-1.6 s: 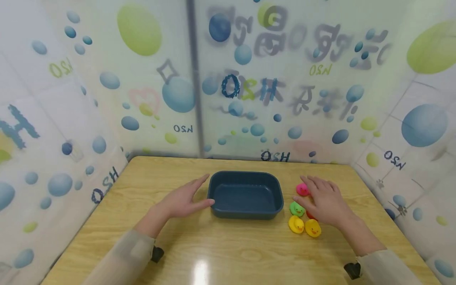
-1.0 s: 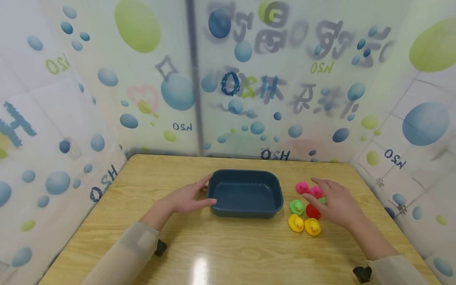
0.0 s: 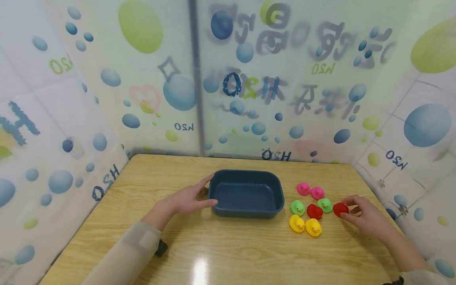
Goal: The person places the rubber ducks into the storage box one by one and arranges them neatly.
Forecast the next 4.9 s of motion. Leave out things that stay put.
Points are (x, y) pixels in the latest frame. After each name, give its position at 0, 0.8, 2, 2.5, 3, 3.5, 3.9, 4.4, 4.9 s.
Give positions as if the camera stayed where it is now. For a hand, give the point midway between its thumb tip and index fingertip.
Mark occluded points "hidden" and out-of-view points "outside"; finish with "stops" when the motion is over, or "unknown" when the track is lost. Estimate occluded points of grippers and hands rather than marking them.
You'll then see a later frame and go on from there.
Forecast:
red rubber duck: (341, 210) (339, 201) (272, 184) (246, 186) (231, 187) (225, 187) stops
right hand: (338, 209) (336, 201) (269, 185) (241, 185) (226, 186) (221, 187) stops

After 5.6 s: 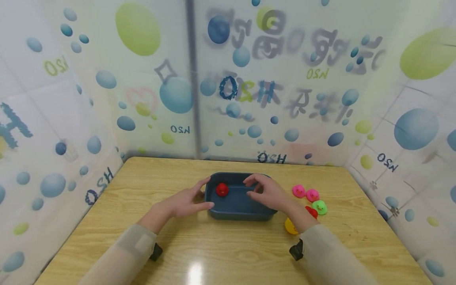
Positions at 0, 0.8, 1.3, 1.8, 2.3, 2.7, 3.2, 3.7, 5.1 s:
yellow rubber duck: (309, 229) (309, 229) (309, 229) (309, 230) (311, 230) (307, 224) (290, 212) (269, 197) (235, 190)
right hand: (242, 189) (293, 208) (306, 229) (307, 233) (309, 233) (306, 225) (287, 214) (265, 199) (233, 190)

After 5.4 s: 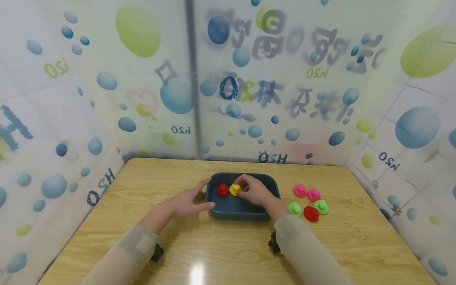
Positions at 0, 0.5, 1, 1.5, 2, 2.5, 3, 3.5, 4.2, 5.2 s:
red rubber duck: (311, 214) (311, 214) (311, 214) (311, 214) (311, 214) (311, 214) (316, 216) (315, 217) (314, 220) (294, 196)
right hand: (233, 190) (232, 190) (232, 189) (243, 185) (275, 191) (298, 203) (313, 210) (315, 216) (311, 221) (293, 198)

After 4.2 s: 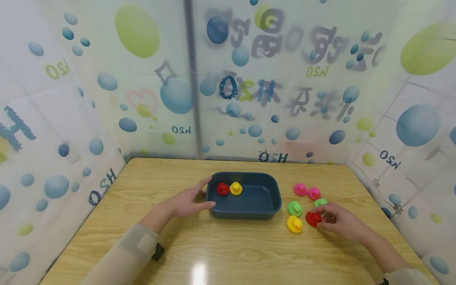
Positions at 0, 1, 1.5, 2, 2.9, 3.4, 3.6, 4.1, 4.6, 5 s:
red rubber duck: (313, 219) (294, 195) (275, 187) (258, 185) (250, 189) stops
right hand: (311, 220) (293, 197) (274, 189) (256, 187) (248, 189) (247, 190) (247, 189) (255, 181) (286, 200) (296, 224)

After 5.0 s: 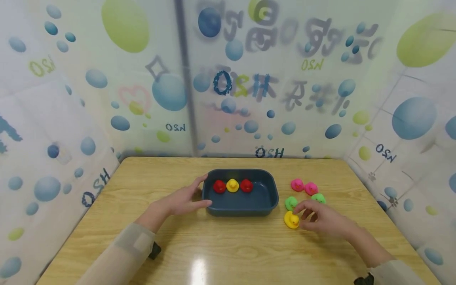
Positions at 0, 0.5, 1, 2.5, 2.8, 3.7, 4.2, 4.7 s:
yellow rubber duck: (291, 220) (292, 220) (292, 210) (259, 187) stops
right hand: (292, 220) (291, 223) (291, 212) (256, 187) (256, 186) (258, 184) (297, 184) (317, 197)

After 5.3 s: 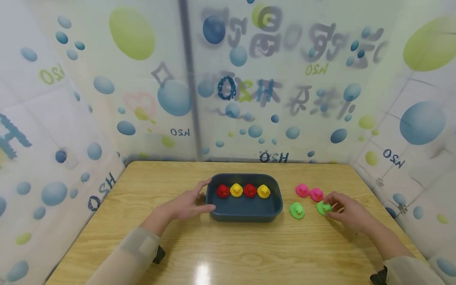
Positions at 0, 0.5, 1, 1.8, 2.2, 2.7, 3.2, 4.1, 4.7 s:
green rubber duck: (324, 207) (319, 199) (282, 190) (235, 200) (226, 205) (222, 205) stops
right hand: (321, 210) (316, 200) (282, 194) (233, 200) (224, 205) (218, 206) (225, 201) (286, 200) (297, 206)

